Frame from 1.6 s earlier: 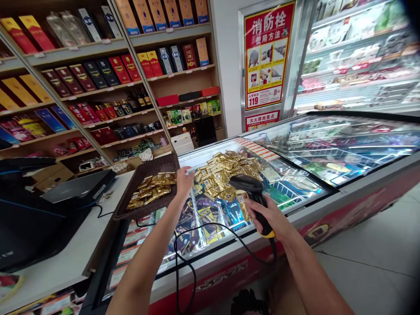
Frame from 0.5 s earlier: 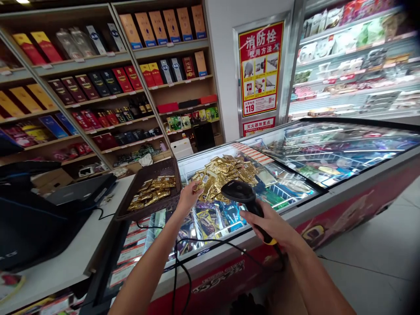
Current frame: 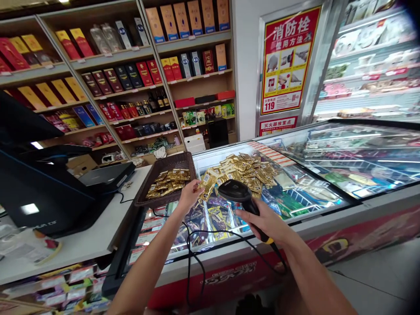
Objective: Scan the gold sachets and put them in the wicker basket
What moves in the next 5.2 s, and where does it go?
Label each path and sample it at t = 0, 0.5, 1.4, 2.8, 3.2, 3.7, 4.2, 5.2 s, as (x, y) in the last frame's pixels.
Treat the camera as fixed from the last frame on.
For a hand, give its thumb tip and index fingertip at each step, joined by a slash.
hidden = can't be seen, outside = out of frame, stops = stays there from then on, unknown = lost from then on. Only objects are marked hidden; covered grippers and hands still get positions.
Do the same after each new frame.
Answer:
black and yellow barcode scanner: (243, 200) (249, 196) (269, 199) (238, 200) (262, 196) (286, 198) (260, 200) (238, 201)
gold sachet: hidden hidden (212, 177) (172, 173) hidden hidden hidden hidden
gold sachet: hidden hidden hidden hidden hidden (233, 177) (215, 176) (157, 180)
right hand: (235, 211)/(241, 212) (241, 202)/(244, 204) (261, 204)/(261, 206) (230, 206)/(233, 208) (253, 202)/(252, 203) (279, 204)/(276, 206) (252, 207)/(253, 207) (230, 209)/(233, 210)

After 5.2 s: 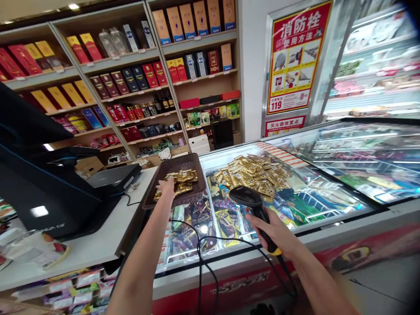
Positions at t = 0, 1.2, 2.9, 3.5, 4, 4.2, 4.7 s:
black and yellow barcode scanner: (254, 206) (288, 203) (269, 205) (306, 205) (295, 206) (283, 209) (238, 177)
gold sachet: hidden hidden hidden (235, 175) (224, 168) (222, 177) (207, 187)
left hand: (177, 174)/(166, 172) (232, 179)/(227, 177) (205, 172)/(199, 169) (238, 177)/(226, 175) (225, 177)/(220, 177) (224, 184)/(217, 183) (211, 192)/(204, 190)
right hand: (246, 214)/(248, 215) (280, 210)/(278, 211) (261, 213)/(261, 214) (299, 211)/(295, 213) (288, 213)/(283, 213) (276, 217)/(271, 215) (235, 196)/(237, 190)

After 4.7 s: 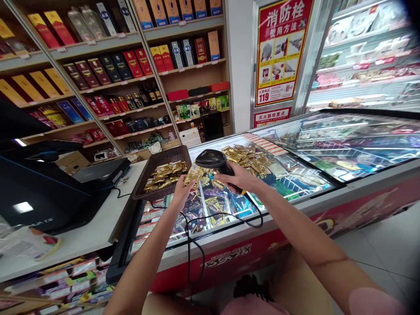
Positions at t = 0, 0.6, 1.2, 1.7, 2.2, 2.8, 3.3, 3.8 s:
black and yellow barcode scanner: (218, 164) (204, 159) (203, 155) (206, 150) (217, 147) (214, 138) stops
gold sachet: (194, 176) (183, 170) (182, 170) (182, 169) (176, 169) (168, 169) stops
gold sachet: hidden hidden hidden hidden hidden (211, 166) (211, 164) (194, 146)
left hand: (197, 180)/(192, 179) (188, 174)/(183, 174) (186, 175)/(182, 176) (184, 174)/(180, 175) unknown
right hand: (214, 179)/(217, 176) (204, 169)/(208, 169) (206, 166)/(208, 165) (208, 160)/(210, 160) (219, 158)/(223, 156) (218, 150)/(219, 147) (215, 148)/(219, 147) (213, 146)/(218, 146)

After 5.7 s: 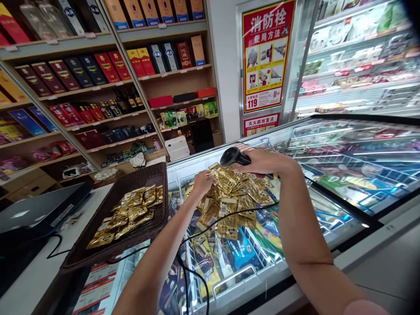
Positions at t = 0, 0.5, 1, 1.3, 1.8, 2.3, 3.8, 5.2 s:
black and yellow barcode scanner: (234, 157) (233, 155) (197, 167) (193, 170) (196, 168) (229, 145) (237, 140) (181, 187)
gold sachet: (213, 178) (211, 179) (160, 173) (161, 174) (154, 184) hidden hidden hidden
gold sachet: hidden hidden hidden hidden hidden hidden (225, 176) (147, 186)
left hand: (214, 178)/(212, 176) (212, 177)/(208, 179) (162, 178)/(158, 174) (158, 179)/(157, 174) (150, 186)/(149, 179) unknown
right hand: (233, 174)/(244, 170) (231, 173)/(239, 166) (190, 183)/(207, 185) (186, 187)/(204, 188) (190, 182)/(207, 185) (221, 157)/(235, 160) (228, 151)/(242, 156) (175, 208)/(195, 205)

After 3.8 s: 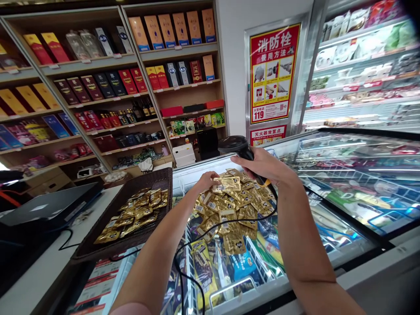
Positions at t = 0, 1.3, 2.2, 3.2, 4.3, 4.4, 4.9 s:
black and yellow barcode scanner: (239, 149) (185, 188) (225, 155) (248, 147) (201, 171) stops
gold sachet: (228, 183) (154, 187) hidden hidden hidden hidden hidden
gold sachet: hidden hidden hidden hidden (167, 173) (167, 173) (149, 194)
left hand: (222, 183)/(219, 179) (147, 188)/(149, 186) (144, 178)/(142, 177) unknown
right hand: (230, 159)/(243, 164) (179, 207)/(197, 207) (218, 168)/(233, 174) (241, 156)/(251, 163) (193, 186)/(207, 190) (193, 186)/(207, 189) (197, 182)/(211, 188)

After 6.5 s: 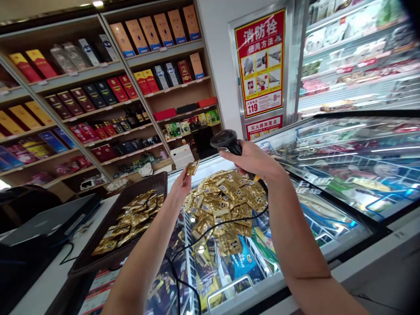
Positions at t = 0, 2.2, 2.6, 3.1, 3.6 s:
black and yellow barcode scanner: (228, 143) (199, 171) (228, 149) (235, 141) (209, 155)
gold sachet: hidden hidden hidden (221, 182) (187, 181)
left hand: (185, 169)/(186, 169) (126, 198)/(123, 195) (201, 183)/(199, 183) (224, 183)/(219, 181) (178, 183)/(175, 185)
right hand: (220, 154)/(230, 156) (196, 189)/(211, 186) (220, 160)/(233, 162) (226, 153)/(238, 154) (203, 170)/(217, 171)

